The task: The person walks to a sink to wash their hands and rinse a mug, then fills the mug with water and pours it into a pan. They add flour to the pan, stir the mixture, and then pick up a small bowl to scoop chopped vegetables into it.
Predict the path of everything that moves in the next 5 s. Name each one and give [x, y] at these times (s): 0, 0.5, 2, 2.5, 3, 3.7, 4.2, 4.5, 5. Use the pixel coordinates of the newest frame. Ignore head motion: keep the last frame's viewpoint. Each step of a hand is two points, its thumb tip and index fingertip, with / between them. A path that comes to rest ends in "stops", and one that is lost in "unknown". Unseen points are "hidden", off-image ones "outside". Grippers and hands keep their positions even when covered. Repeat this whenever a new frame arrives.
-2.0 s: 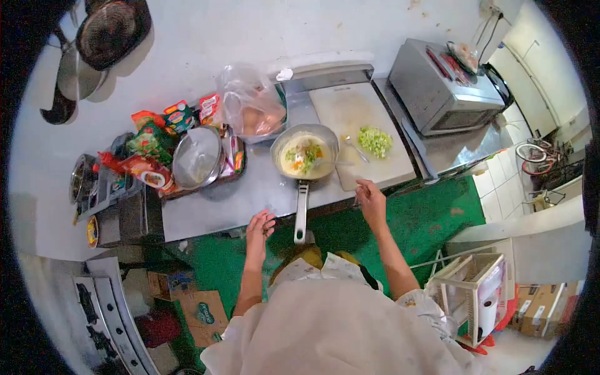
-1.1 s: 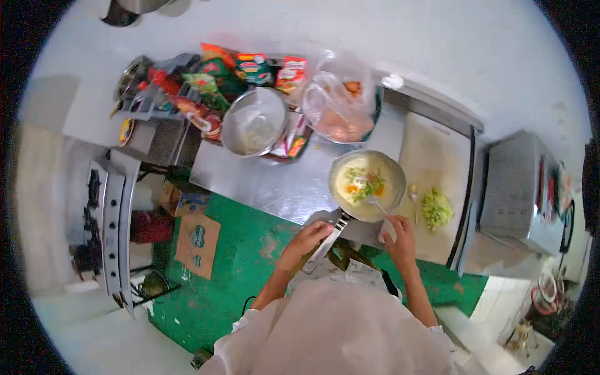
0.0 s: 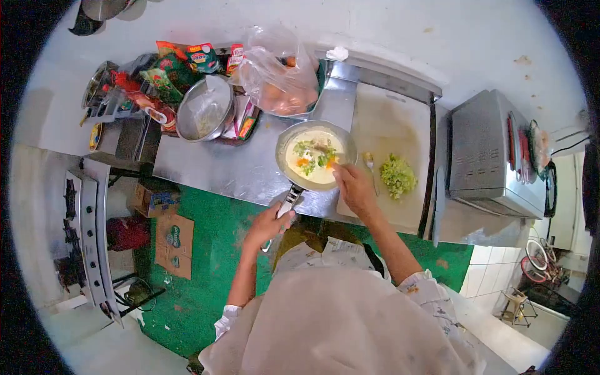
metal saucepan with long handle: [316, 157] [317, 155] [183, 305] hidden hidden hidden hidden hidden hidden
metal stirring spoon: [331, 158] [335, 171] hidden hidden hidden hidden hidden hidden hidden
left hand: [291, 209]/[288, 212] [294, 208]/[289, 212] [161, 347]/[164, 340] [156, 374]/[158, 368] outside/[140, 372] [103, 350]/[104, 347] [79, 325]/[80, 323] [69, 306]/[70, 304] [61, 287]/[63, 284]
right hand: [338, 173]/[336, 164] [347, 178]/[348, 170] [169, 309]/[170, 306] [133, 338]/[133, 336] [126, 354]/[126, 352] [93, 334]/[93, 333] [81, 311]/[81, 310] [71, 290]/[71, 289] [53, 272]/[53, 271]

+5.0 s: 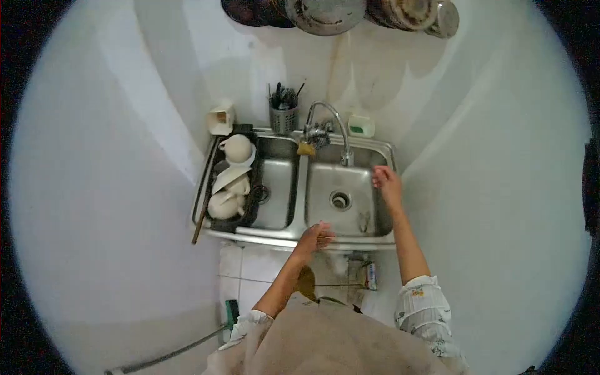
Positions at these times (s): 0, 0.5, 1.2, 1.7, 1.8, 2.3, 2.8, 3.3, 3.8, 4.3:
large cream mug: [237, 148] [237, 148] [237, 148] [237, 148] [237, 148] [237, 148] [237, 148] [233, 147] [235, 146] [262, 146]
left hand: [320, 219]/[329, 224] [333, 187]/[340, 187] [336, 185]/[345, 183] [340, 187]/[346, 188] [341, 184]/[346, 186] [342, 201]/[340, 204] [296, 182]/[295, 177] [216, 145]/[215, 138] [222, 141]/[222, 136] [247, 114]/[254, 110]
right hand: [378, 167]/[375, 165] [327, 127]/[326, 121] [340, 188]/[339, 187] [344, 196]/[345, 195] [347, 192]/[347, 191] [351, 200]/[349, 202] [302, 179]/[305, 177] [230, 156]/[231, 126] [234, 153]/[232, 127] [272, 133]/[264, 132]

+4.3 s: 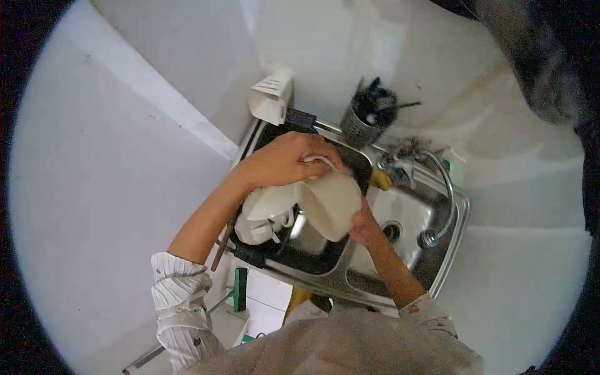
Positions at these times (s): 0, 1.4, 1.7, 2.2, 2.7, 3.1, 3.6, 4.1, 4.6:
large cream mug: [330, 203] [406, 250] [405, 249] [404, 249] [404, 250] [404, 248] [404, 248] [402, 248] [399, 252]
left hand: [322, 163]/[337, 153] [402, 256]/[400, 246] [400, 266]/[400, 250] [402, 267]/[400, 256] [402, 268]/[399, 251] [398, 268]/[393, 251] [398, 267]/[395, 248] [396, 265]/[393, 245] [395, 268]/[393, 250]
right hand: [358, 215]/[338, 175] [431, 248]/[415, 241] [433, 246]/[416, 240] [438, 241]/[415, 239] [444, 232]/[430, 231] [435, 200]/[434, 192] [409, 186]/[409, 175] [422, 175]/[417, 168] [438, 195]/[433, 188]

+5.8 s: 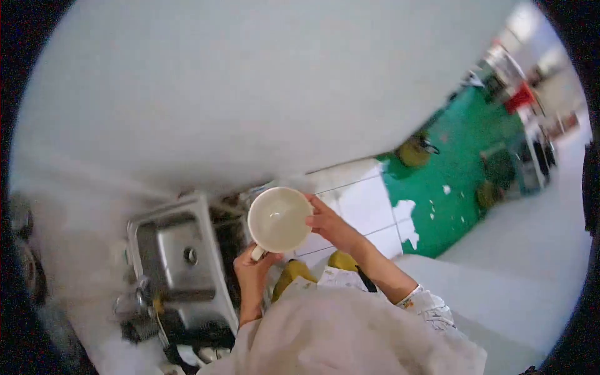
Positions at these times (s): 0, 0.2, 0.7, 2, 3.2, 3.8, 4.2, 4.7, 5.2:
large cream mug: [280, 220] [396, 188] [503, 152] [526, 79] [480, 12] [460, 1] outside stops
left hand: [276, 250]/[272, 240] [386, 218]/[382, 206] [497, 160]/[495, 155] [526, 79]/[524, 78] [482, 15]/[481, 13] [463, 3]/[461, 2] [456, 1]/outside stops
right hand: [305, 217]/[296, 193] [424, 188]/[407, 172] [515, 162]/[505, 156] [531, 82]/[526, 82] [487, 19]/[485, 19] [464, 5]/[463, 5] [459, 6]/[458, 5] stops

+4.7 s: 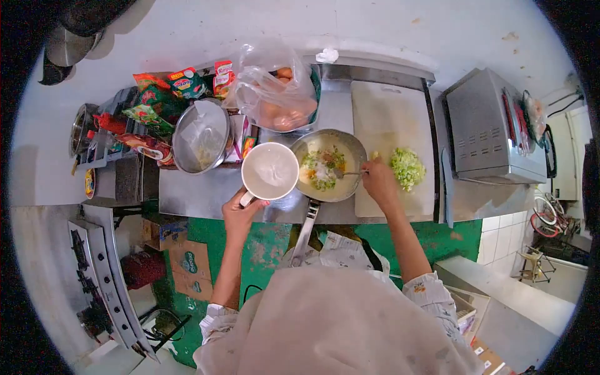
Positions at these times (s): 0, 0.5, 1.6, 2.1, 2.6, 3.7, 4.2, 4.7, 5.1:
metal stirring spoon: [348, 173] [347, 172] [349, 170] [350, 171] [337, 166] [338, 167] [338, 159] [351, 172] [341, 155]
large cream mug: [270, 172] [280, 168] [296, 162] [302, 160] [288, 155] [261, 182] stops
left hand: [265, 199]/[258, 185] [276, 195]/[271, 187] [286, 188]/[278, 172] [292, 187]/[283, 170] [280, 184]/[275, 176] [267, 201]/[262, 198] [266, 198]/[262, 196] [267, 227]/[260, 223] [316, 224]/[319, 226]
right hand: [367, 169]/[366, 165] [363, 172]/[362, 167] [370, 177]/[368, 171] [370, 179]/[366, 170] [352, 179]/[347, 170] [353, 177]/[342, 169] [351, 156]/[344, 147] [382, 179]/[368, 171] [353, 154]/[347, 145]

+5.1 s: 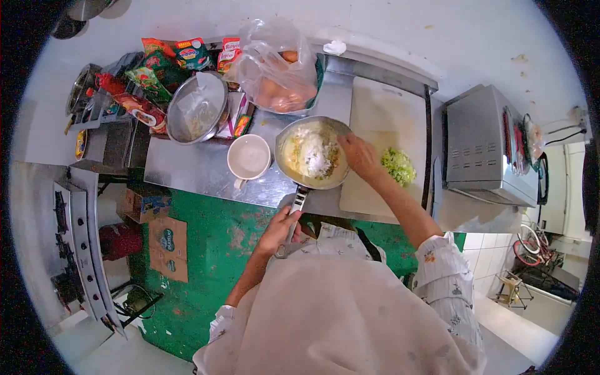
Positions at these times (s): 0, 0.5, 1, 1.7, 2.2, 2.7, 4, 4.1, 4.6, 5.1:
metal stirring spoon: [334, 144] [329, 157] [328, 169] [342, 137] [341, 156] [339, 141] [342, 149] [339, 138] [342, 148] [323, 161]
right hand: [346, 146]/[342, 136] [344, 161]/[336, 154] [351, 171]/[342, 164] [361, 151]/[356, 138] [366, 167]/[355, 156] [362, 148]/[353, 137] [364, 155]/[358, 144] [356, 144]/[349, 134] [372, 156]/[359, 144] [349, 165]/[338, 158]

